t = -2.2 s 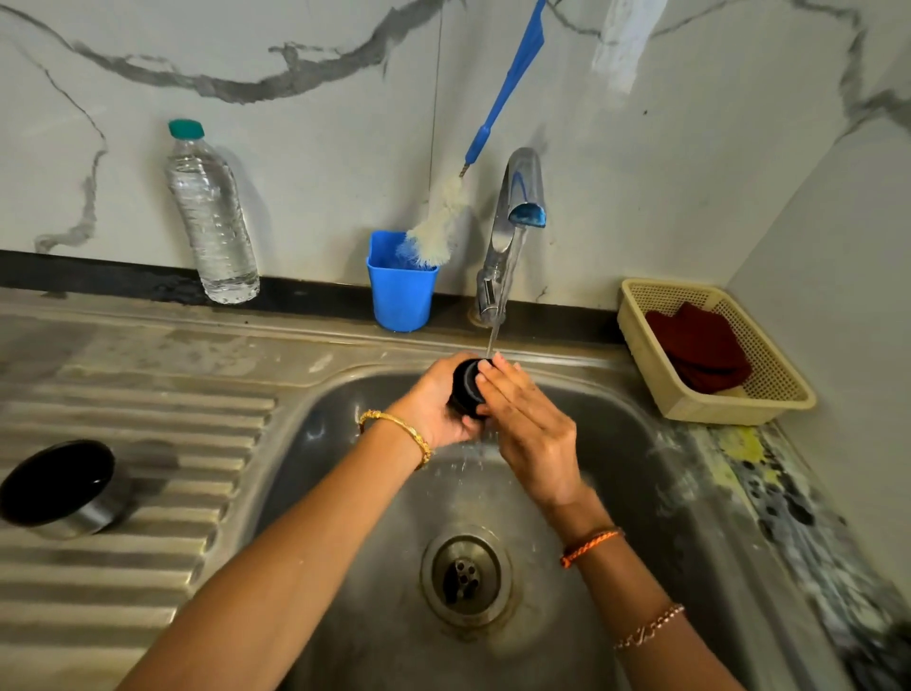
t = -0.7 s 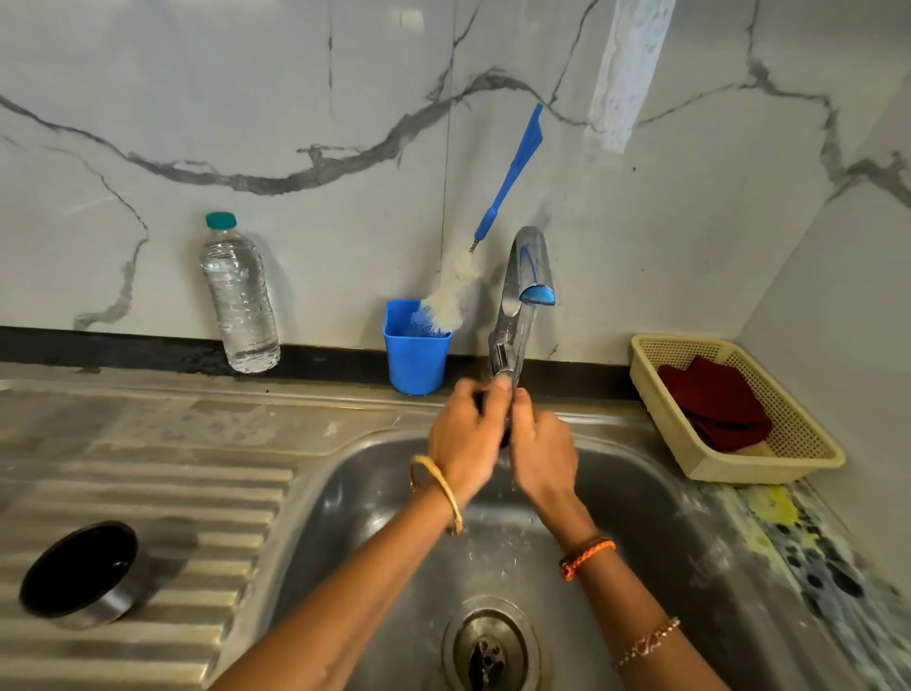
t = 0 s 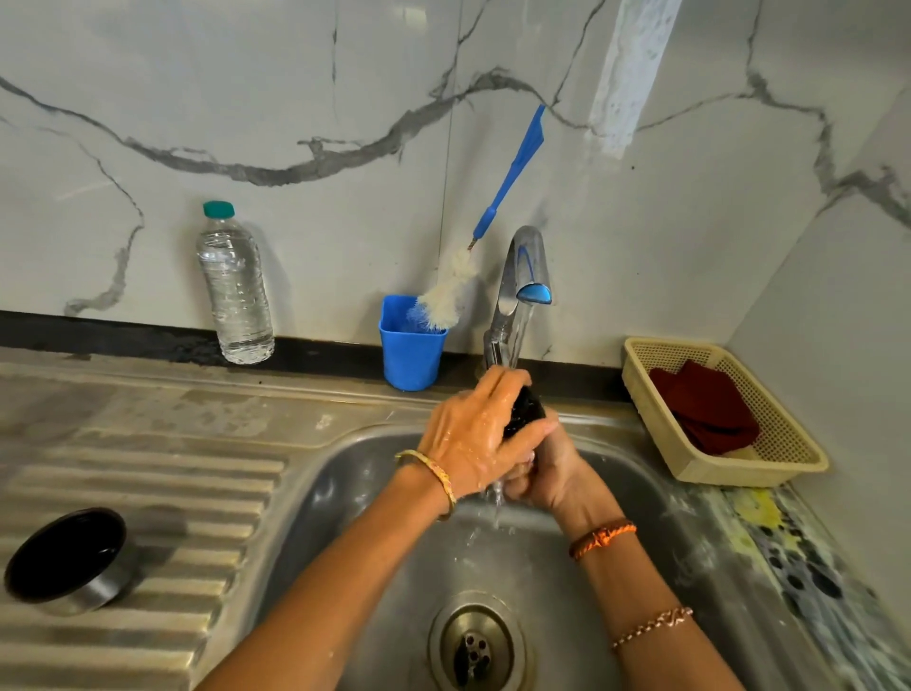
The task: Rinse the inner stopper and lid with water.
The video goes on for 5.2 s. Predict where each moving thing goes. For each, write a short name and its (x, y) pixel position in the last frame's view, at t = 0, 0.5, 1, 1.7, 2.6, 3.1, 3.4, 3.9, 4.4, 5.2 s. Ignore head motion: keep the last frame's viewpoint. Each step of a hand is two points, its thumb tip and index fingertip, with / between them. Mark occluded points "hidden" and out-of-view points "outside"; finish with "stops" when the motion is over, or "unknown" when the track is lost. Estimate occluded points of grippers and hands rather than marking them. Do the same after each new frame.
black inner stopper: (521, 413) (475, 418) (486, 426) (494, 429) (508, 403) (508, 411) (468, 426) (513, 390) (487, 396) (469, 550)
left hand: (556, 423)/(532, 380) (456, 369)/(482, 389) (472, 375)/(504, 403) (465, 381)/(493, 412) (494, 361)/(502, 375) (502, 385)/(501, 379) (468, 386)/(482, 425) (535, 367)/(505, 366) (483, 380)/(479, 352) (499, 590)/(473, 525)
right hand: (509, 395)/(503, 432) (499, 373)/(502, 397) (495, 423)/(494, 410) (497, 405)/(508, 397) (519, 417)/(527, 395) (532, 379)/(495, 403) (462, 382)/(492, 406) (529, 367)/(508, 409) (505, 360)/(498, 412) (479, 569)/(465, 565)

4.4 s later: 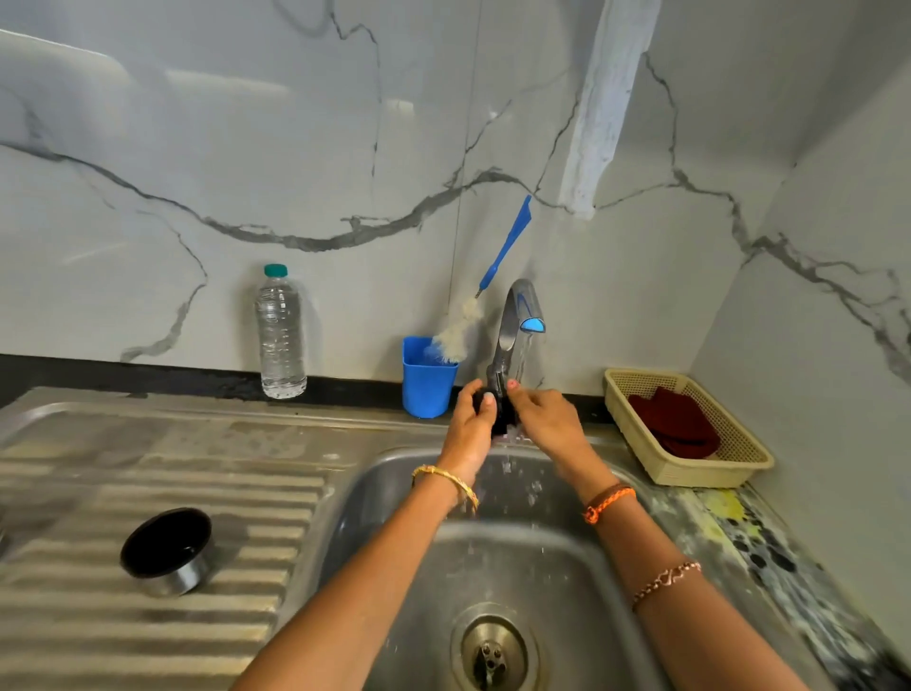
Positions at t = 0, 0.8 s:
black inner stopper: (497, 409) (491, 529)
left hand: (494, 395)/(488, 376) (519, 552)/(494, 509)
right hand: (510, 380)/(507, 421) (500, 546)/(488, 545)

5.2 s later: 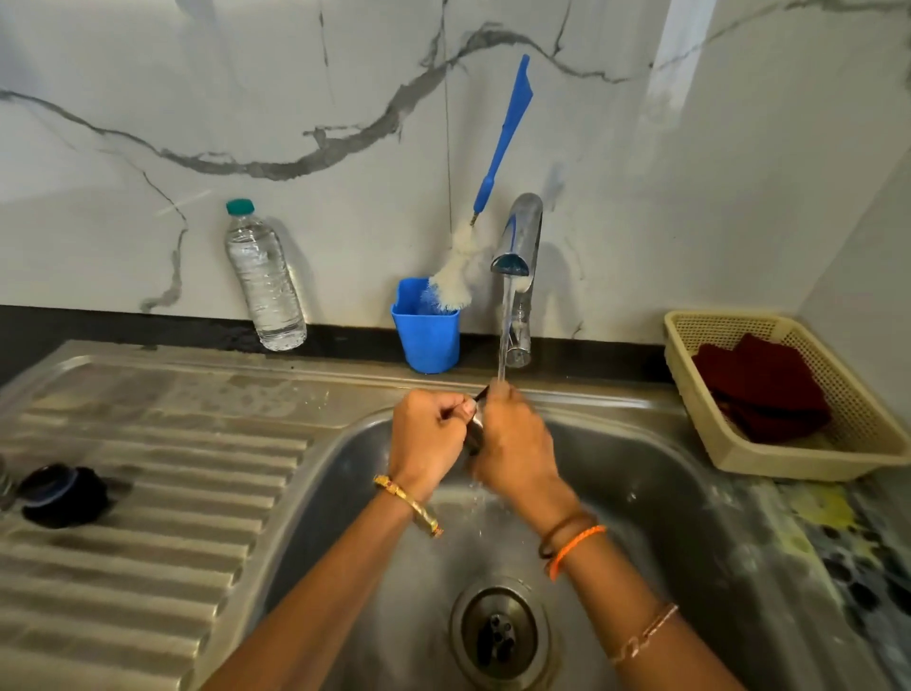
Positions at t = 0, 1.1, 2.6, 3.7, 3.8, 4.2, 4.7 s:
steel cup lid with black lining: (477, 422) (480, 408) (491, 397) (460, 419) (459, 428) (509, 442) (491, 408)
left hand: (467, 402)/(483, 419) (461, 391)/(466, 393) (493, 367)/(515, 388) (467, 379)/(493, 400) (465, 382)/(485, 398) (537, 384)/(545, 395) (490, 377)/(503, 386)
right hand: (471, 461)/(486, 401) (470, 428)/(472, 369) (471, 407)/(475, 431) (431, 432)/(427, 430) (441, 483)/(447, 446) (503, 439)/(479, 465) (490, 391)/(474, 415)

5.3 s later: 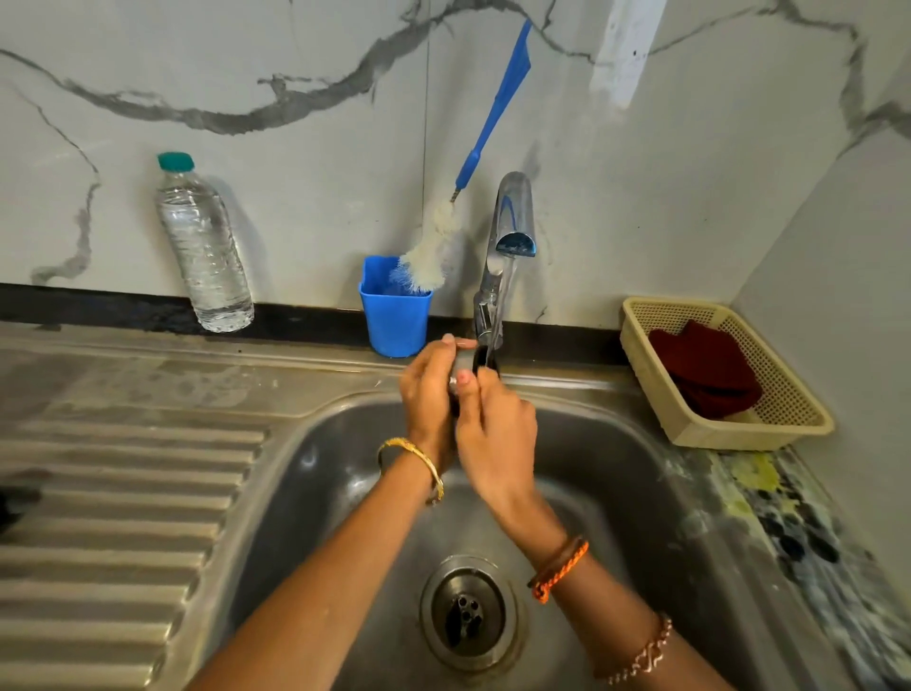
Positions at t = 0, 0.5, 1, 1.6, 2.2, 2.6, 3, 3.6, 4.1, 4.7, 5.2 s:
steel cup lid with black lining: (471, 373) (512, 392) (467, 397) (506, 387) (491, 410) (439, 478) (227, 503) (84, 502) (75, 504) stops
left hand: (458, 337)/(473, 347) (532, 379)/(530, 356) (463, 348)/(495, 367) (527, 361)/(518, 354) (511, 421)/(495, 372) (476, 502)/(469, 438) (258, 557)/(240, 454) (66, 522)/(70, 452) (75, 507)/(60, 429) (389, 574)/(388, 514) (461, 436)/(463, 430)
right hand: (464, 357)/(456, 385) (512, 355)/(496, 359) (455, 353)/(453, 379) (519, 348)/(500, 359) (511, 408)/(486, 407) (454, 536)/(444, 451) (210, 587)/(267, 470) (48, 551)/(115, 480) (122, 534)/(153, 483) (423, 634)/(431, 546) (485, 311)/(519, 333)

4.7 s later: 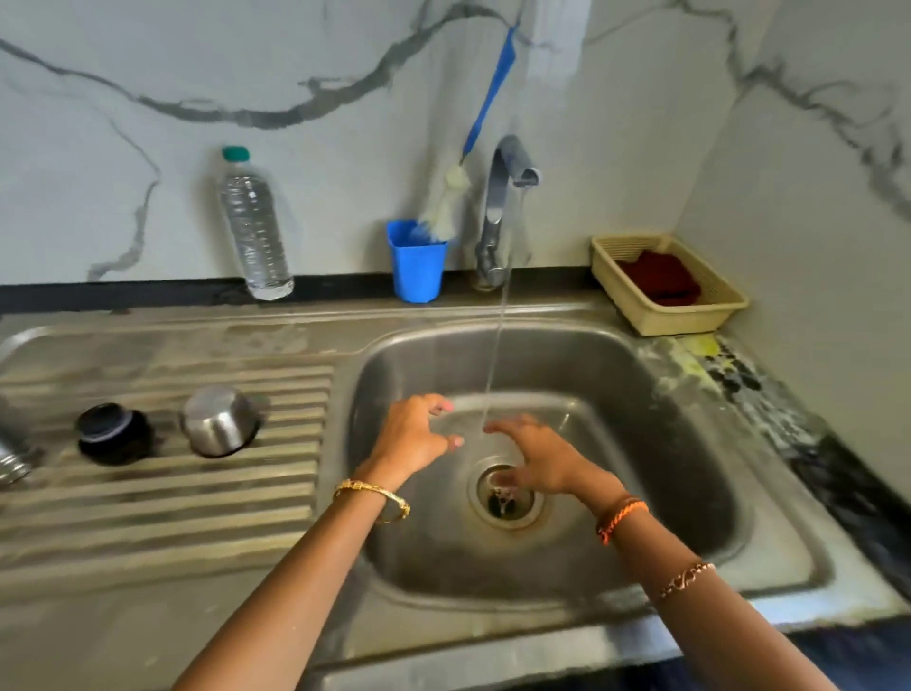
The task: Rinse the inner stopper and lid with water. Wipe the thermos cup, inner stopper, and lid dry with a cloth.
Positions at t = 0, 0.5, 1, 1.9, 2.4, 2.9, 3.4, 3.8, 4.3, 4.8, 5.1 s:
steel thermos body: (10, 445) (10, 445) (10, 445) (10, 445) (10, 445) outside outside (256, 343) (496, 316) (512, 330) (504, 333)
left hand: (462, 436)/(450, 402) (492, 345)/(492, 342) (490, 343)/(491, 342) (379, 373)/(366, 346) outside outside outside (206, 272)/(251, 235) (540, 273)/(499, 248) (537, 294)/(508, 267) (534, 309)/(503, 280)
right hand: (491, 476)/(484, 425) (496, 251)/(521, 269) (493, 258)/(502, 288) (450, 381)/(438, 347) outside/(36, 331) outside outside (242, 416)/(262, 286) (556, 432)/(543, 407) (675, 270)/(690, 278) (682, 275)/(697, 266)

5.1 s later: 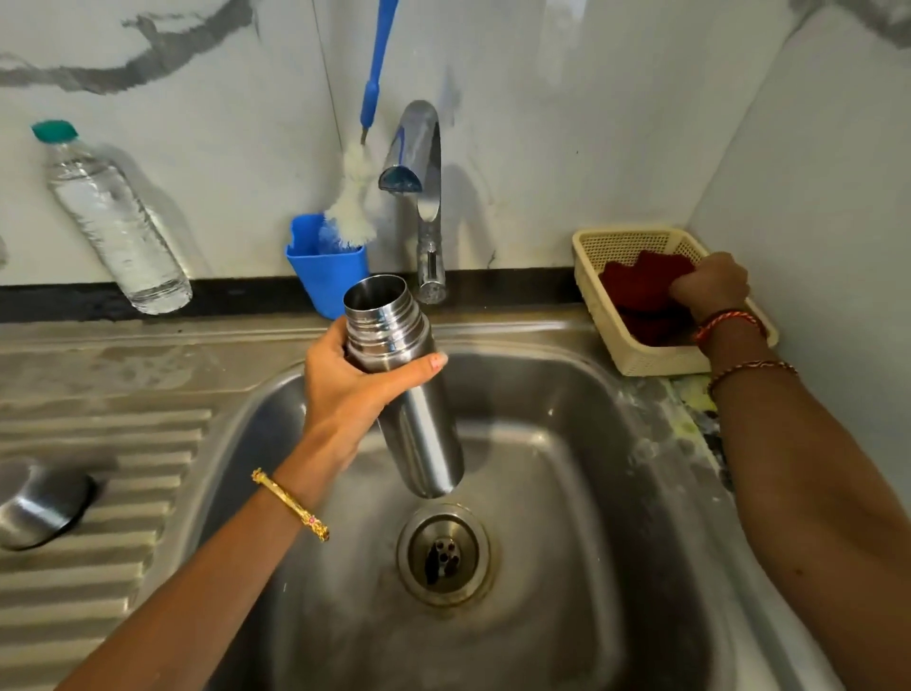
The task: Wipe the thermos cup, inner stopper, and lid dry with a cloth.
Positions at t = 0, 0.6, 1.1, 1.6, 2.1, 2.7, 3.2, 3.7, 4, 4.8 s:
steel thermos body: (406, 389) (307, 411) outside outside outside outside outside outside outside outside
dark red cloth: (651, 292) (740, 243) (255, 502) outside outside outside outside outside outside outside
left hand: (439, 363)/(400, 318) (307, 395)/(235, 340) outside outside outside outside outside outside outside outside
right hand: (686, 287)/(709, 275) (797, 206)/(740, 197) (253, 510)/(284, 428) outside outside/(16, 574) outside outside outside outside outside

